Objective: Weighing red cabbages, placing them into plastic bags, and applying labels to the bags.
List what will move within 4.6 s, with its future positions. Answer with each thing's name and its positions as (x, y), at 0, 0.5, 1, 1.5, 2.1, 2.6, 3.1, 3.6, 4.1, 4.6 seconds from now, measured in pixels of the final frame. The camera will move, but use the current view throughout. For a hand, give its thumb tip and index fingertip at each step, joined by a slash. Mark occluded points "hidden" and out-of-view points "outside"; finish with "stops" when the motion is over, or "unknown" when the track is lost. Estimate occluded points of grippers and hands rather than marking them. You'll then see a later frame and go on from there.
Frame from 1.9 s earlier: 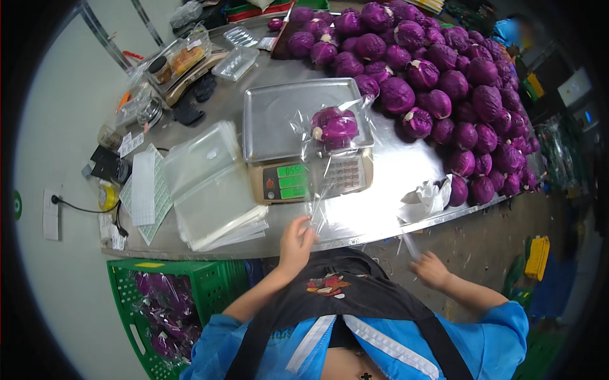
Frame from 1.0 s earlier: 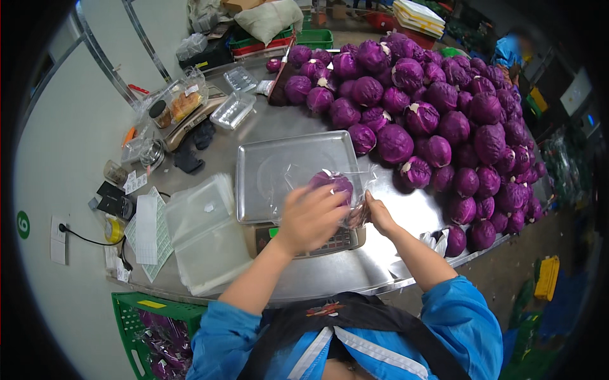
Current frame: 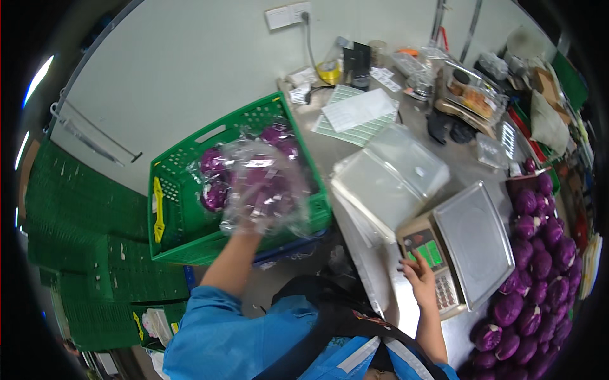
red cabbage in clear bag: (264, 188) (221, 232) (219, 233) (218, 193) (218, 193) hidden hidden hidden hidden hidden
red cabbage: outside outside outside outside outside outside outside outside outside (524, 280)
clear plastic bag: hidden hidden hidden hidden (395, 201) (412, 282) (431, 347) outside outside (516, 279)
left hand: (253, 178)/(272, 171) (220, 232)/(214, 235) (212, 218)/(210, 227) (252, 207)/(251, 203) (388, 198)/(387, 196) (406, 279)/(414, 266) (473, 307)/(462, 316) (443, 375)/(443, 371) (483, 365)/(484, 365) (490, 255)/(495, 260)
right hand: (406, 268)/(414, 250) (382, 264)/(386, 256) (382, 297)/(389, 290) (364, 277)/(372, 270) (368, 297)/(379, 289) (412, 292)/(417, 292) (421, 375)/(417, 368) outside outside (502, 324)/(509, 322)

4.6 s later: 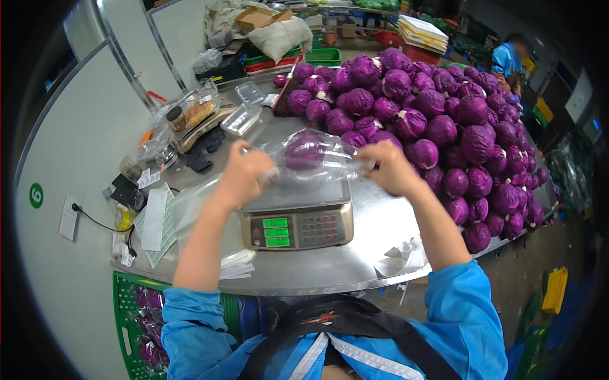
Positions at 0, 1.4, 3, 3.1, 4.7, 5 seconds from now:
red cabbage: (304, 151) (289, 203) (315, 176) (318, 175) hidden hidden
clear plastic bag: (309, 157) (305, 216) (311, 183) (311, 179) hidden hidden
left hand: (268, 184)/(272, 181) (304, 266)/(312, 267) (309, 197)/(310, 190) (327, 198)/(329, 187) (202, 288)/(198, 278) (222, 250)/(217, 249)
right hand: (364, 176)/(363, 168) (293, 270)/(293, 265) (350, 187)/(346, 205) (351, 187)/(347, 205) (270, 297)/(269, 286) (274, 293)/(272, 280)

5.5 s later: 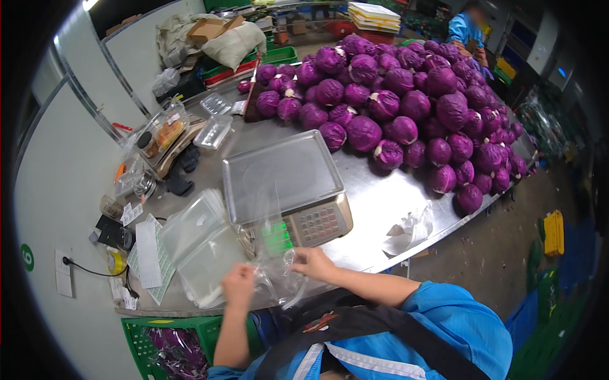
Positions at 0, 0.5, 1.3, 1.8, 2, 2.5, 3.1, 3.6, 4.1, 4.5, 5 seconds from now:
small red cabbage: (331, 135) (331, 135) (331, 135) (351, 114) (357, 169) (354, 227) (354, 238) (308, 223) (279, 187) (281, 193) (281, 193)
red cabbage: (403, 130) (403, 130) (403, 130) (403, 130) (403, 130) (406, 129) (377, 250) (345, 230) (296, 158) (302, 165) (302, 165)
clear plastic bag: (274, 256) (368, 214) (333, 148) (355, 147) (358, 173) (375, 228) (373, 253) (320, 198) (296, 185) (297, 201) (297, 202)
left hand: (254, 269)/(249, 271) (357, 272)/(354, 253) (330, 128)/(323, 131) (346, 119)/(342, 110) (322, 150)/(326, 148) (397, 254)/(393, 246) (358, 278)/(361, 272) (267, 159)/(270, 172) (292, 228)/(288, 227) (297, 250)/(304, 250) (294, 258)/(302, 256)
right hand: (287, 272)/(291, 263) (384, 172)/(379, 158) (347, 146)/(335, 149) (380, 137)/(369, 133) (376, 147)/(358, 147) (397, 138)/(416, 118) (393, 249)/(353, 248) (370, 159)/(361, 160) (349, 203)/(340, 200) (330, 248)/(329, 242) (379, 288)/(374, 284)

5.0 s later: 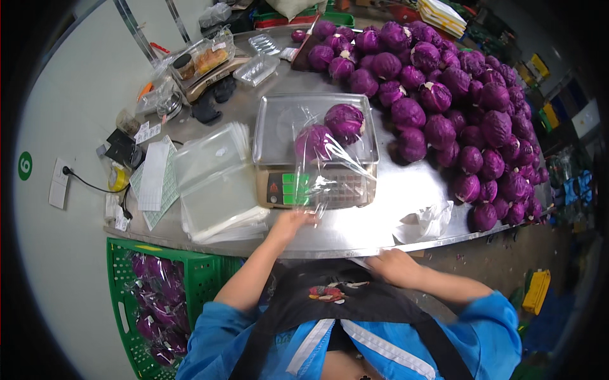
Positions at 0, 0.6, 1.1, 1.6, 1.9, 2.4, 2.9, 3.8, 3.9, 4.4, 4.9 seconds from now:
small red cabbage: (314, 143) (312, 143) (329, 130) (304, 123) (123, 291) (183, 360) (173, 363) hidden hidden hidden hidden
red cabbage: (344, 123) (348, 125) (351, 117) (334, 136) (171, 298) (206, 371) (193, 377) hidden hidden hidden hidden
clear plastic bag: (328, 157) (327, 138) (341, 124) (320, 129) (151, 302) (194, 366) (183, 371) hidden hidden hidden hidden
red cabbage with pale stem: (411, 144) (411, 144) (411, 144) (411, 144) (411, 144) (411, 144) (411, 144) (411, 144) (411, 144) (411, 144) (397, 162)
digital weighing scale: (316, 149) (316, 149) (316, 149) (316, 149) (316, 149) (316, 149) (316, 149) (316, 149) (316, 149) (298, 121) (300, 116)
green crate with yellow clips: (164, 304) (164, 304) (164, 304) (164, 304) (164, 304) (164, 304) (147, 321) (133, 230) stops
left hand: (308, 213)/(316, 214) (284, 150)/(288, 146) (336, 139)/(324, 120) (301, 155)/(270, 114) (123, 309)/(128, 274) (186, 363)/(174, 364) outside (215, 228)/(196, 216) (204, 203)/(183, 198) (194, 208)/(180, 205) (285, 163)/(286, 141)
right hand: (381, 271)/(377, 265) (371, 140)/(363, 150) (350, 125)/(359, 102) (317, 114)/(310, 114) (231, 297)/(195, 260) (263, 239)/(265, 234) (184, 280)/(193, 279) (358, 152)/(386, 149) (365, 139)/(395, 138) (344, 115)/(362, 111) (382, 177)/(394, 157)

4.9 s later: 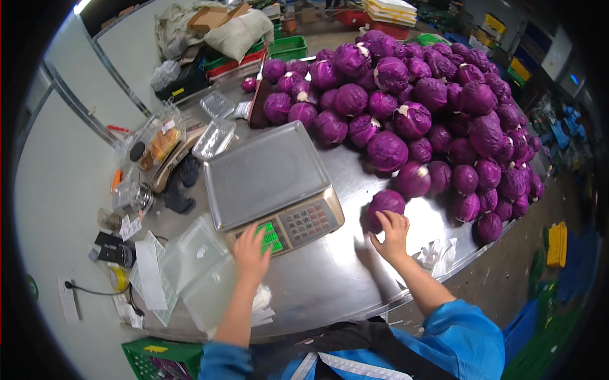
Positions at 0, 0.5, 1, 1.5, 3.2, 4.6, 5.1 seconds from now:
red cabbage with pale stem: (386, 208) (367, 218) (281, 183) (271, 168) stops
clear plastic bag: hidden hidden (226, 282) (248, 314) (279, 247) (326, 334) (327, 337)
left hand: (270, 250)/(263, 230) (292, 216)/(297, 198) (220, 294)/(220, 294) (245, 309)/(243, 308) (228, 223)/(228, 218) (315, 363)/(321, 361) (299, 361)/(305, 355)
right hand: (374, 232)/(382, 210) (356, 230)/(384, 206) (277, 210)/(290, 162) (264, 305)/(267, 301) (302, 228)/(302, 220) (320, 377)/(317, 372) outside/(365, 379)

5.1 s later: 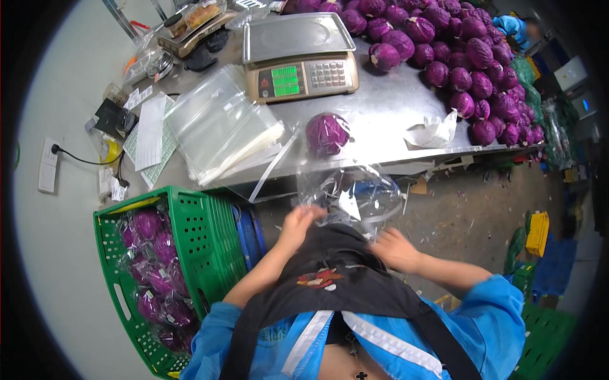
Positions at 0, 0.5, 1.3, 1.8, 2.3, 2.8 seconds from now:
red cabbage with pale stem: (327, 134) (330, 133) (322, 139) (166, 312) (198, 356) (194, 344)
clear plastic bag: (341, 176) (333, 157) (322, 152) (175, 314) (209, 350) (202, 339)
left hand: (306, 207)/(313, 203) (310, 194)/(325, 181) (305, 129)/(312, 131) (162, 310)/(161, 293) (202, 362)/(211, 352) (201, 338)/(199, 348)
right hand: (378, 254)/(376, 249) (365, 178)/(354, 172) (329, 156)/(327, 124) (243, 197)/(232, 176) (239, 224)/(234, 221) (246, 239)/(241, 236)

